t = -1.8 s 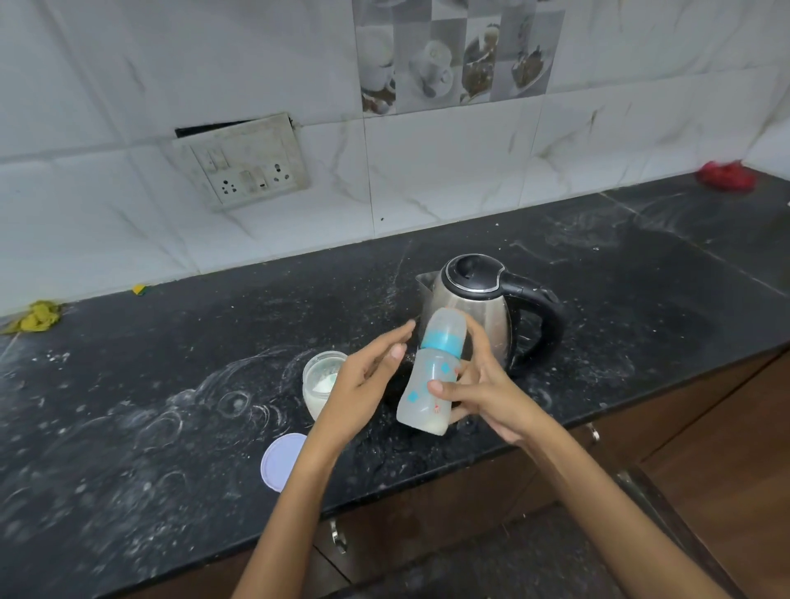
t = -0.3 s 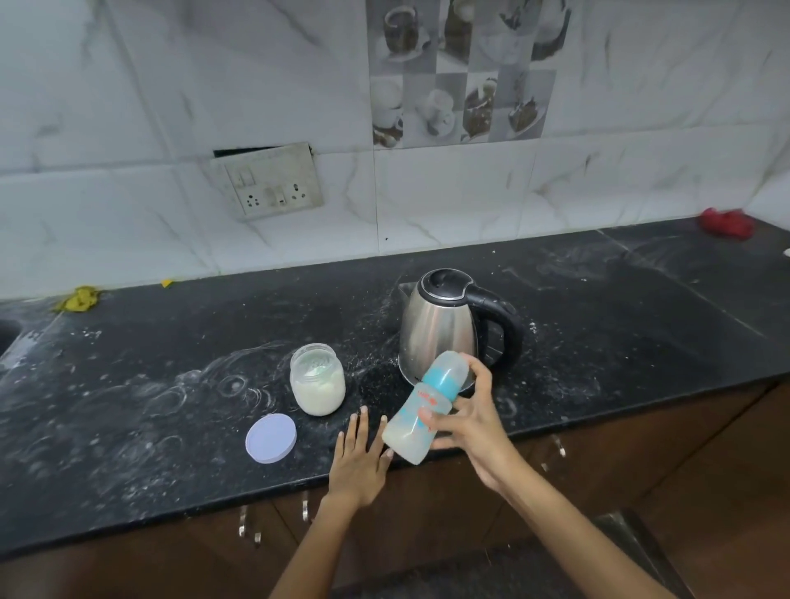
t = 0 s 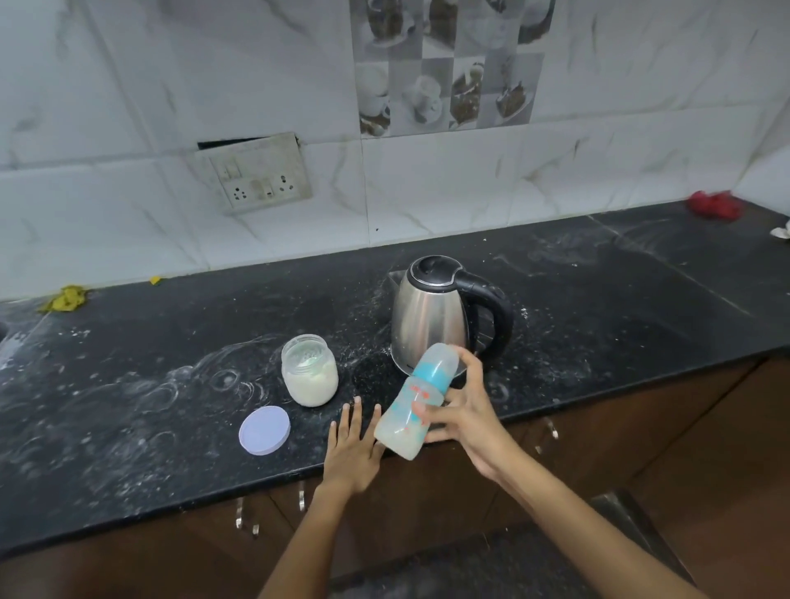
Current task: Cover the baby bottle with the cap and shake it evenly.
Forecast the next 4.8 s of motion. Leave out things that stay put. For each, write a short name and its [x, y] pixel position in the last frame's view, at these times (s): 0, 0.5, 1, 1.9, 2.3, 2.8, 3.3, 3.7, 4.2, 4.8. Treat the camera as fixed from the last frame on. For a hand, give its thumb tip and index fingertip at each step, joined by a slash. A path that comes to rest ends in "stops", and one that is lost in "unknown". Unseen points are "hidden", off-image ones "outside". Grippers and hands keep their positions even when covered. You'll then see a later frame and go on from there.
baby bottle with blue collar and clear cap: [417, 401] [430, 378] [443, 375] [432, 376] [445, 363] [429, 376] [424, 380] [450, 371] [433, 378] [419, 404]
right hand: [412, 412]/[442, 352] [426, 386]/[461, 335] [436, 384]/[472, 335] [428, 381]/[462, 334] [433, 371]/[474, 327] [423, 383]/[457, 329] [418, 392]/[448, 325] [463, 371]/[432, 343] [429, 386]/[437, 351] [415, 412]/[442, 352]

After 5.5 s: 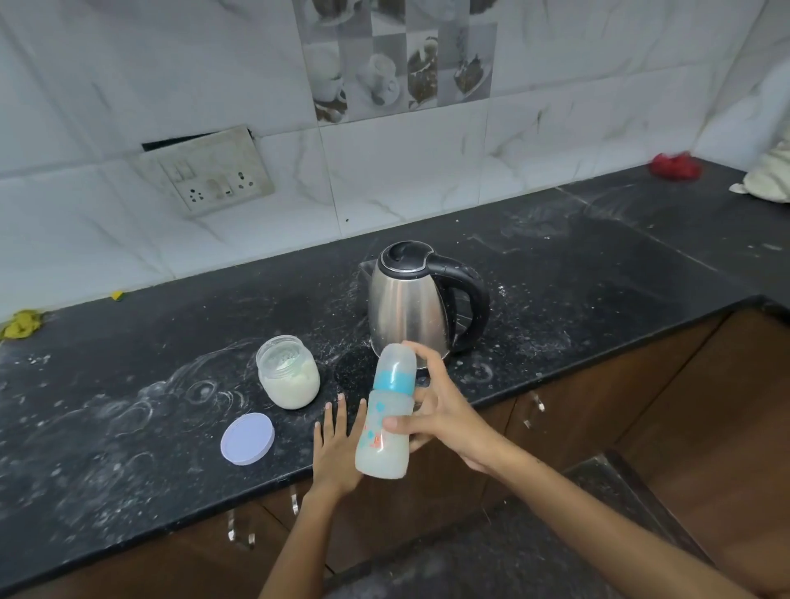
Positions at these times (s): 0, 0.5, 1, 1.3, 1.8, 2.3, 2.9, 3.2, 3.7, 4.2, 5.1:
baby bottle with blue collar and clear cap: [389, 411] [418, 359] [411, 385] [405, 400] [429, 360] [408, 410] [422, 389] [431, 376] [422, 361] [412, 358] [389, 402]
right hand: [383, 424]/[400, 349] [411, 361]/[445, 316] [404, 391]/[429, 326] [397, 408]/[418, 339] [420, 363]/[456, 315] [397, 427]/[416, 366] [413, 383]/[411, 379] [412, 367]/[404, 364] [416, 348]/[401, 348] [405, 367]/[424, 297] [390, 404]/[405, 336]

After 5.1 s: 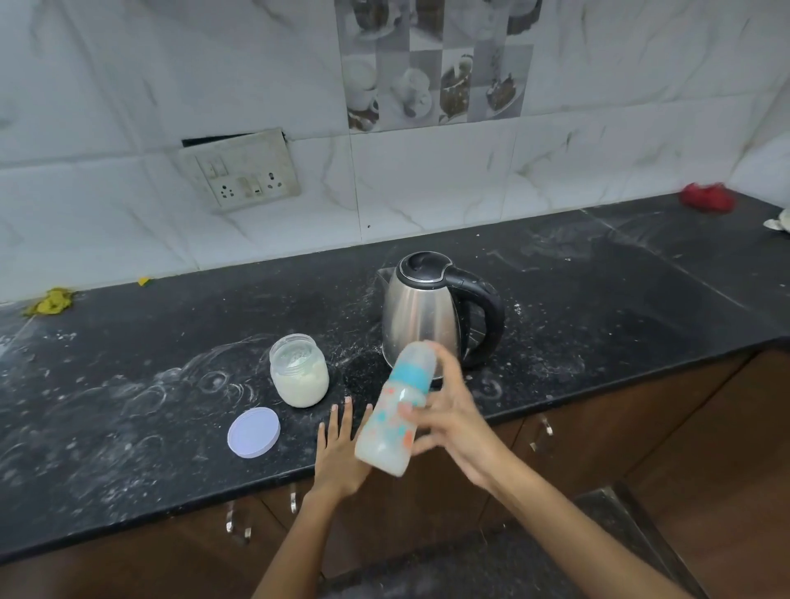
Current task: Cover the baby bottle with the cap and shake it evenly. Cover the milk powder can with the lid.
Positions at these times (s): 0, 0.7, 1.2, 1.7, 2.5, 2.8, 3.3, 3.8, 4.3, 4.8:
baby bottle with blue collar and clear cap: [396, 409] [397, 414] [437, 364] [411, 424] [433, 391] [414, 435] [447, 362] [437, 368] [405, 391] [396, 387]
right hand: [397, 411]/[417, 345] [393, 417]/[410, 349] [429, 367]/[462, 324] [410, 431]/[421, 359] [435, 386]/[456, 335] [411, 440]/[422, 367] [446, 354]/[473, 319] [434, 364]/[470, 326] [391, 409]/[414, 361] [400, 429]/[413, 398]

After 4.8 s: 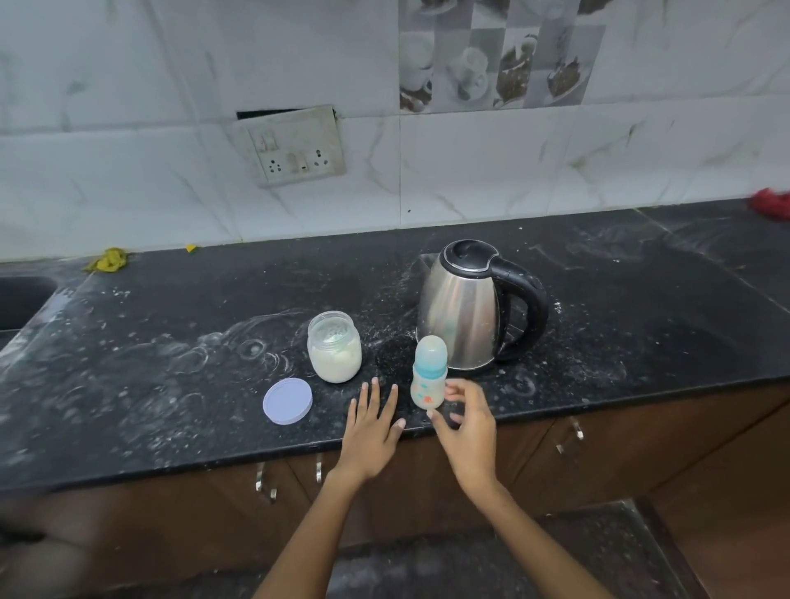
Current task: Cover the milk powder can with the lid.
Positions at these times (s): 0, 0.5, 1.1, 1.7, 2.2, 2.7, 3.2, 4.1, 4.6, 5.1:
baby bottle with blue collar and clear cap: [428, 373] [428, 373] [428, 373] [428, 373] [428, 373] [428, 373] [428, 373] [424, 379] [385, 335] [383, 337]
round lavender lid: [288, 401] [289, 399] [305, 357] [332, 321] [316, 338] [317, 330] [318, 333] [321, 333] [310, 323] [315, 322]
clear jar of milk powder: [334, 348] [334, 348] [334, 348] [330, 348] [325, 362] [326, 361] [326, 363] [330, 356] [320, 348] [323, 346]
left hand: [402, 416]/[391, 382] [314, 410]/[280, 379] [323, 371]/[302, 327] [352, 352]/[318, 320] [344, 364]/[313, 337] [343, 364]/[314, 333] [339, 365]/[315, 339] [339, 360]/[316, 316] [330, 346]/[306, 308] [328, 352]/[315, 306]
right hand: [430, 414]/[446, 386] [346, 402]/[345, 389] [316, 346]/[308, 349] [320, 347]/[329, 308] [339, 362]/[302, 331] [302, 350]/[319, 319] [299, 349]/[298, 322] [419, 379]/[408, 349] [383, 345]/[378, 315] [389, 343]/[372, 320]

